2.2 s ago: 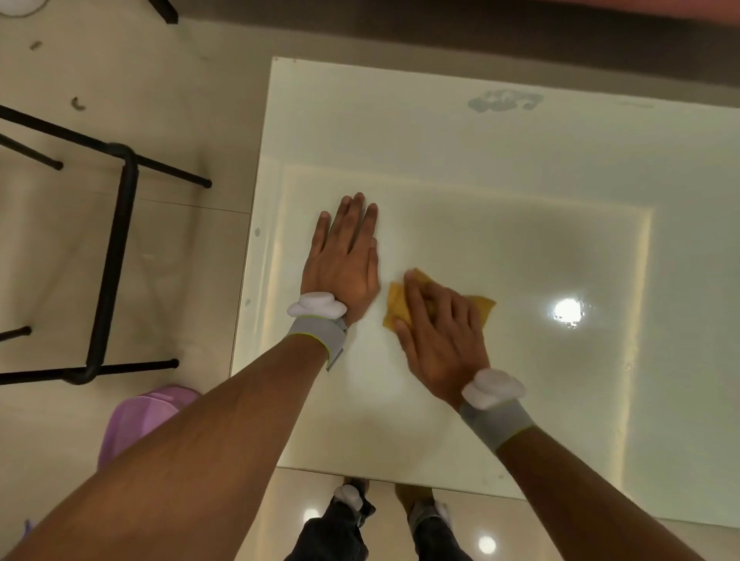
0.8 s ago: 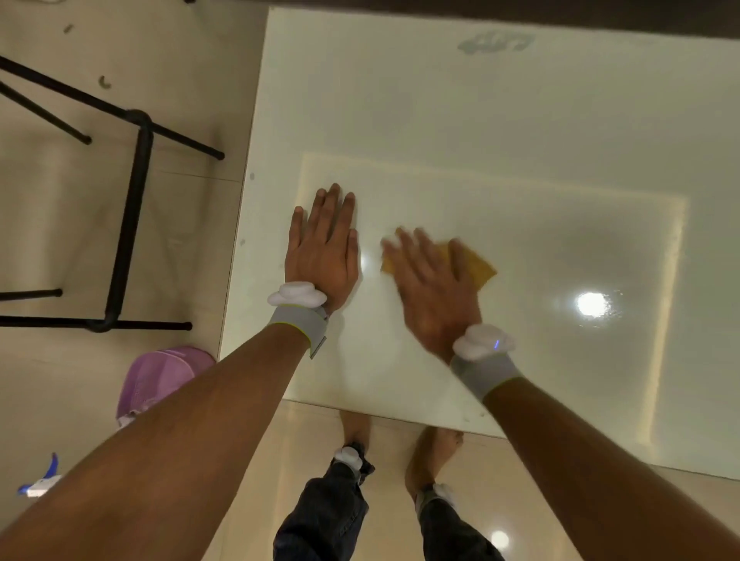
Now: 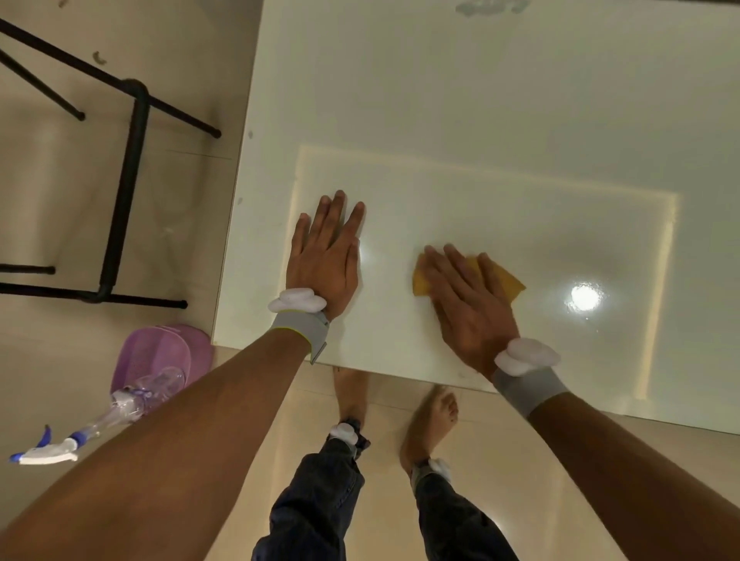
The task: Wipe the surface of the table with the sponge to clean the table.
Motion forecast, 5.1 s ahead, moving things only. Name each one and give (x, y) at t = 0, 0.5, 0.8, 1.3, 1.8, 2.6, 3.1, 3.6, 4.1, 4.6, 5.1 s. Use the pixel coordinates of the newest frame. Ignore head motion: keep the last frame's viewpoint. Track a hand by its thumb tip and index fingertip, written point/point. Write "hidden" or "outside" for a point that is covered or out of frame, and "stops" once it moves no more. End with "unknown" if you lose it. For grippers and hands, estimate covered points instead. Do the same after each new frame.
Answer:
yellow sponge cloth: (467, 280) (510, 293) (467, 369) (487, 335) (480, 294) (521, 177) (548, 159) (562, 134) (560, 81) (552, 17) (591, 22)
left hand: (348, 239)/(354, 202) (347, 242)/(356, 204) (353, 239)/(358, 203) (416, 219)/(420, 184) (412, 219)/(421, 181) (420, 152)/(415, 121) (433, 137)/(423, 105) (442, 77)/(432, 46) (434, 67)/(426, 35) (433, 72)/(427, 29) (458, 70)/(455, 33)
right hand: (444, 292)/(432, 256) (481, 302)/(477, 263) (458, 386)/(426, 356) (470, 342)/(463, 304) (448, 303)/(446, 268) (499, 167)/(519, 140) (515, 144)/(537, 113) (534, 126)/(551, 95) (522, 66)/(538, 37) outside (545, 31)/(559, 1)

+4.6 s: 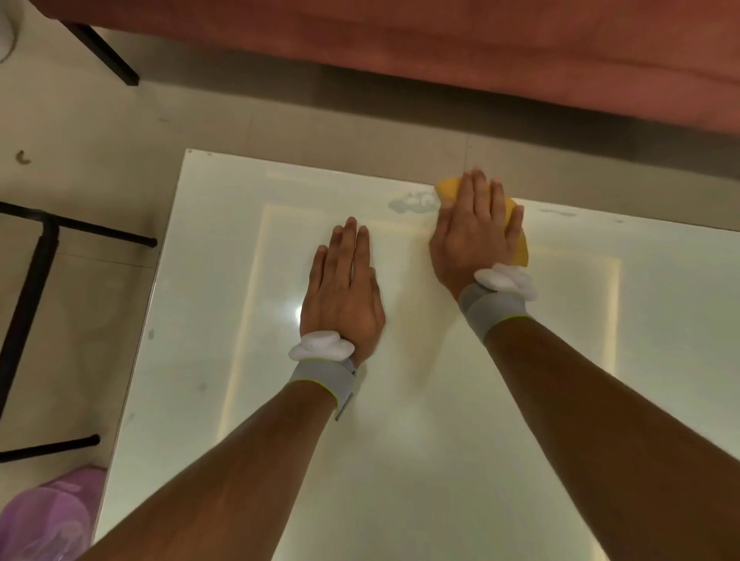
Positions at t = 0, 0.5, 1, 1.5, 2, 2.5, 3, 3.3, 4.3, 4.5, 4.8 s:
yellow sponge cloth: (483, 221) (521, 237) (520, 244) (509, 325) (517, 388) (498, 394) (558, 475) (477, 443) outside outside outside
left hand: (363, 273)/(356, 230) (388, 276)/(385, 235) (439, 274)/(439, 233) (433, 274)/(435, 233) (437, 274)/(434, 236) (429, 299)/(425, 263) (428, 364)/(425, 322) (425, 367)/(427, 323) (423, 468)/(437, 424) stops
right hand: (454, 205)/(473, 177) (477, 241)/(489, 207) (481, 238)/(491, 203) (489, 333)/(491, 292) (479, 402)/(480, 351) (477, 393)/(493, 349) (517, 467)/(525, 415) (437, 459)/(453, 411) outside/(459, 533) outside/(496, 540) outside

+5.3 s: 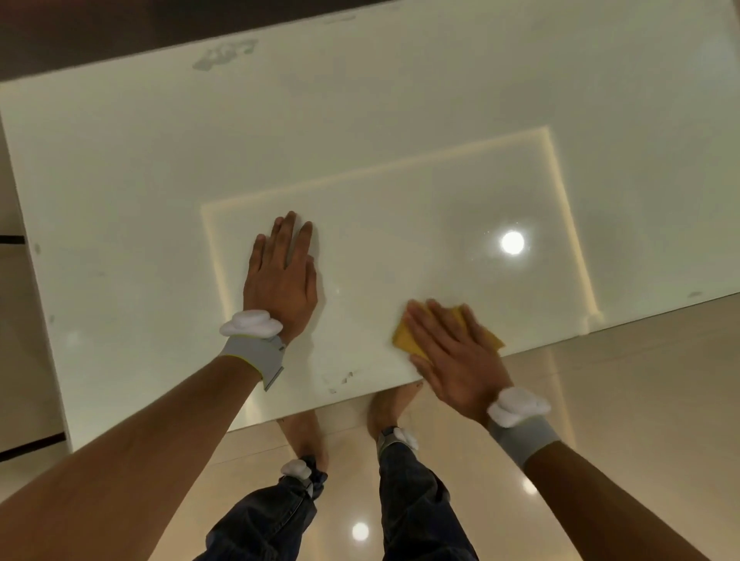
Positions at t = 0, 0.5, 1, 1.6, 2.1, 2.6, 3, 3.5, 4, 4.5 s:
yellow sponge cloth: (446, 334) (474, 292) (455, 250) (496, 161) (437, 96) (423, 53) (399, 44) (457, 23) (493, 18) (494, 27)
left hand: (306, 256)/(303, 221) (339, 198)/(332, 166) (336, 198)/(331, 164) (327, 170)/(321, 138) (322, 124)/(309, 92) (311, 74)/(293, 44) (310, 71)/(283, 42) (311, 70)/(286, 42) (358, 61)/(337, 29) (397, 81)/(382, 52)
right hand: (430, 337)/(433, 294) (446, 297)/(449, 260) (434, 241)/(442, 207) (458, 143)/(478, 116) (409, 87)/(424, 57) (381, 47)/(395, 15) (361, 42)/(367, 9) (430, 8)/outside (461, 12)/outside (463, 19)/outside

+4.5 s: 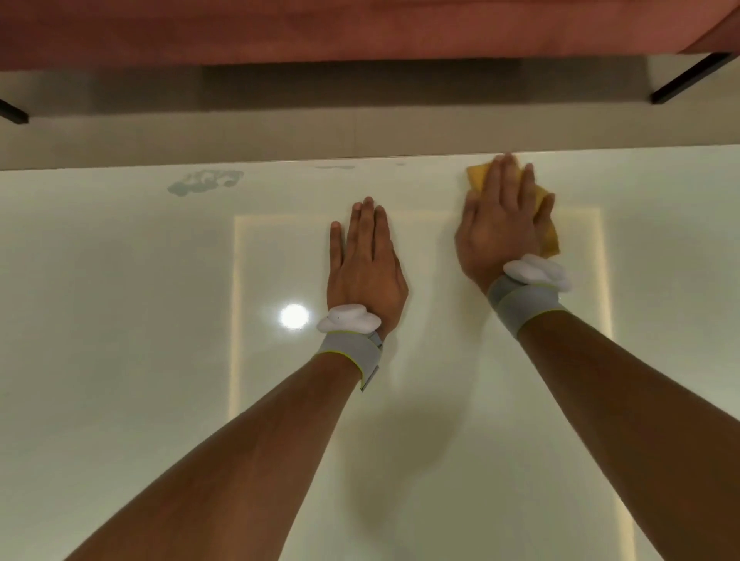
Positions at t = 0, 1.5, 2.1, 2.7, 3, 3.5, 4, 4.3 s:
yellow sponge cloth: (512, 208) (537, 326) (463, 412) (495, 510) (469, 465) (424, 507) (474, 547) (596, 477)
left hand: (384, 251)/(375, 211) (385, 345)/(379, 303) (375, 345)/(380, 305) (374, 434)/(393, 390) (376, 445)/(402, 392) (376, 439)/(402, 391) (381, 438)/(400, 390) (466, 432)/(466, 384)
right hand: (477, 195)/(503, 161) (486, 321)/(505, 283) (437, 434)/(439, 388) (480, 496)/(488, 445) (439, 473)/(448, 425) (406, 526)/(412, 476) outside/(453, 510) (558, 467)/(575, 423)

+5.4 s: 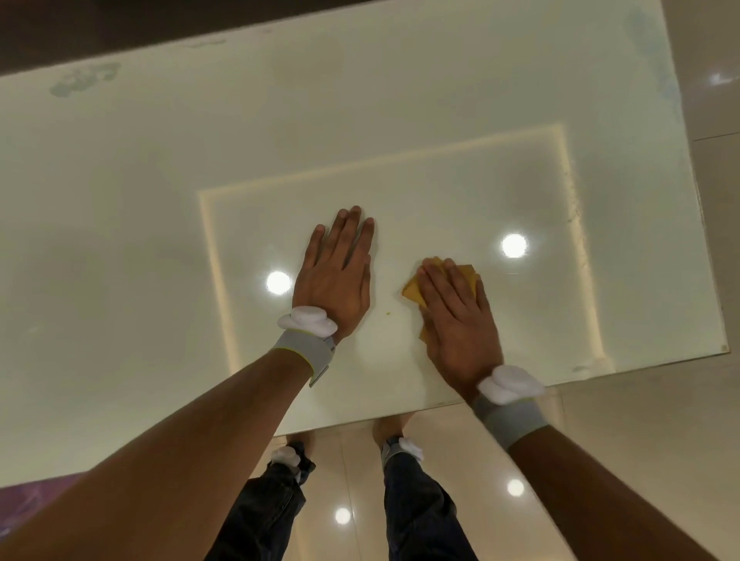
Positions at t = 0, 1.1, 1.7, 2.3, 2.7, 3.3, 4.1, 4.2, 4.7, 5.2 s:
yellow sponge cloth: (443, 298) (470, 185) (433, 196) (407, 159) (418, 91) (426, 43) (473, 20) (499, 8) (500, 2) outside
left hand: (356, 256)/(361, 219) (358, 215)/(344, 178) (358, 176)/(344, 142) (330, 129)/(304, 100) (330, 132)/(305, 100) (329, 130)/(304, 100) (330, 130)/(303, 102) (335, 130)/(306, 99) (396, 73)/(368, 43) (402, 81)/(376, 45)
right hand: (430, 308)/(425, 269) (438, 201)/(444, 163) (415, 220)/(419, 204) (401, 177)/(405, 143) (395, 136)/(403, 97) (397, 77)/(410, 39) (439, 41)/(465, 4) (462, 27)/outside (465, 20)/outside outside

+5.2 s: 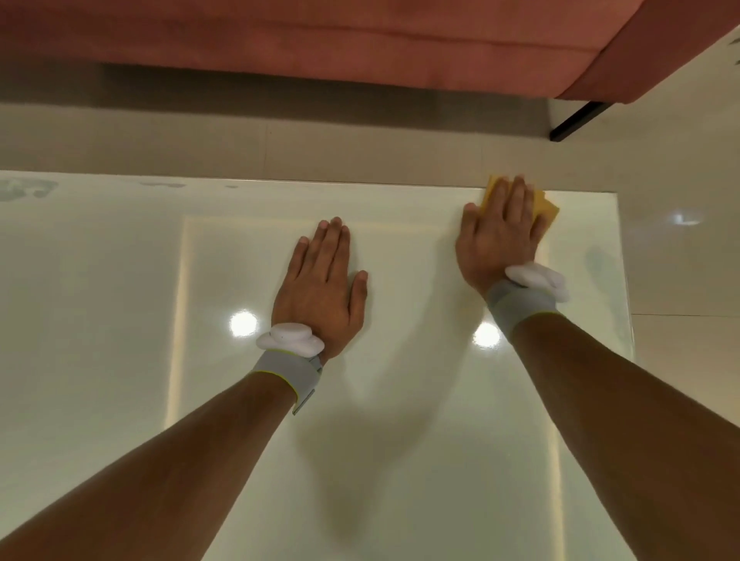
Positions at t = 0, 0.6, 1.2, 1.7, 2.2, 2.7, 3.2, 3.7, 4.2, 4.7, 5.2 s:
yellow sponge cloth: (517, 208) (420, 266) (459, 350) (429, 376) (507, 407) (490, 442) (470, 476) (438, 525) (421, 521) (408, 541) outside
left hand: (355, 271)/(336, 227) (355, 268)/(337, 226) (350, 347)/(339, 302) (347, 347)/(338, 303) (347, 366)/(337, 322) (337, 423)/(326, 377) (336, 425)/(327, 376) (333, 423)/(328, 377) (341, 512)/(332, 456) (330, 508)/(330, 457) (333, 512)/(334, 459)
right hand: (479, 211)/(510, 186) (383, 281)/(397, 239) (439, 376)/(442, 330) (427, 400)/(428, 352) (473, 424)/(486, 378) (468, 455)/(477, 408) (448, 497)/(456, 448) (427, 536)/(433, 484) (409, 553)/(405, 505) outside/(409, 519) outside

